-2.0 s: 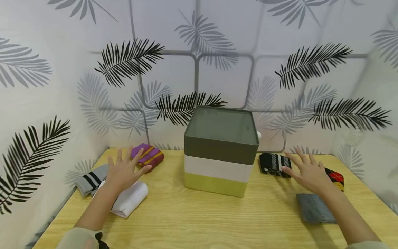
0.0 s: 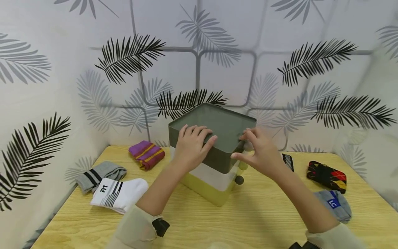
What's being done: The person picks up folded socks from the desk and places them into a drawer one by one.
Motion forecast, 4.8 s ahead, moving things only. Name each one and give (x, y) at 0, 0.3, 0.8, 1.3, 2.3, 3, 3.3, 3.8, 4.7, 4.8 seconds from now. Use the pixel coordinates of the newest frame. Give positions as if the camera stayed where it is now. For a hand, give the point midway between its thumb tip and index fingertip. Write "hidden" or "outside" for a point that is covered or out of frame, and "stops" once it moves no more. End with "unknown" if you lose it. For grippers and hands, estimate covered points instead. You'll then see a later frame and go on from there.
three-tier plastic drawer unit: (212, 151) (211, 150) (210, 149) (215, 149) (220, 148) (219, 144) (220, 144) (218, 143) (209, 139) (209, 139)
left hand: (214, 134) (206, 134) (226, 144) (220, 143) (213, 138) (211, 134) (207, 122) (197, 114) unknown
right hand: (234, 146) (228, 150) (238, 134) (238, 136) (236, 138) (233, 134) (233, 134) (233, 135) (239, 135) (239, 140)

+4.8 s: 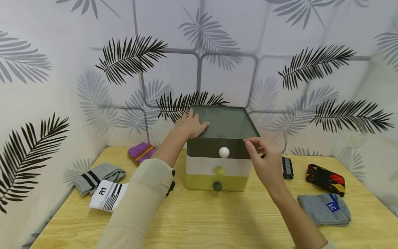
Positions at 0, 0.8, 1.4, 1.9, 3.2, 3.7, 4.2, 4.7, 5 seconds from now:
dark green drawer with white knob: (223, 148) (222, 147) (224, 156) (226, 165) (230, 177) stops
right hand: (240, 142) (218, 147) (221, 162) (224, 177) (226, 204) (281, 202) (309, 162) (305, 190) (310, 200)

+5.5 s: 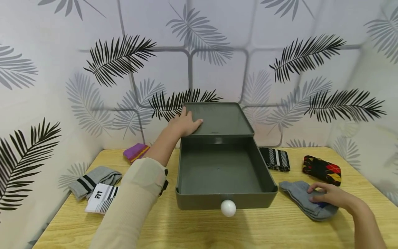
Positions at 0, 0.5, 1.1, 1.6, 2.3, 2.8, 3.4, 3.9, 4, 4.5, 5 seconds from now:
gray socks with blue logo: (311, 201) (311, 200) (298, 194) (306, 166) (285, 141) (247, 144) (209, 166) (201, 172) stops
right hand: (301, 190) (296, 186) (295, 179) (307, 154) (289, 129) (253, 131) (217, 152) (207, 165) (207, 167) (223, 149) (270, 125)

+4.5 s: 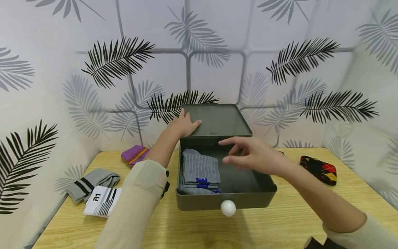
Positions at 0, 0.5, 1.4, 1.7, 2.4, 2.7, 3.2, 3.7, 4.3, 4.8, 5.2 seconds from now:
black socks with white stripes: (269, 160) (269, 160) (267, 161) (269, 165) (273, 172) (273, 172) (274, 170) (277, 155) (282, 139) (260, 150) (237, 166)
right hand: (221, 149) (267, 125) (257, 165) unknown

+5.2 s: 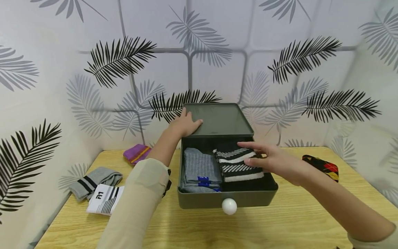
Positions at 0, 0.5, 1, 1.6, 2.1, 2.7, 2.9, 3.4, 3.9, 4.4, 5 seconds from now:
dark green drawer with white knob: (225, 174) (225, 174) (225, 174) (225, 173) (225, 168) (221, 159) (221, 156) (219, 149) (217, 144) stops
black socks with white stripes: (239, 165) (234, 172) (235, 168) (235, 168) (235, 168) (235, 168) (235, 168) hidden hidden hidden hidden
right hand: (238, 150) (234, 163) (220, 204) (216, 200) (212, 188) (209, 171) (208, 165) (207, 151) (206, 147) (208, 167) (208, 169)

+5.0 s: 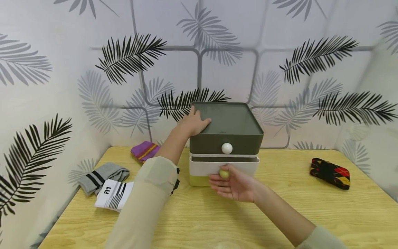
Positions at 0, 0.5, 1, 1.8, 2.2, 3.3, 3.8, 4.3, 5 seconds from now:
white drawer with yellow-green knob: (225, 167) (227, 175) (227, 184) (225, 189) stops
black, red and yellow argyle socks: (330, 173) (330, 173) (330, 173) (330, 173) (330, 173) (328, 171) (313, 178) (309, 182) (309, 183)
right hand: (215, 169) (218, 187) (218, 205) (215, 213) (228, 224) (307, 166) (292, 172) (301, 173) (300, 177)

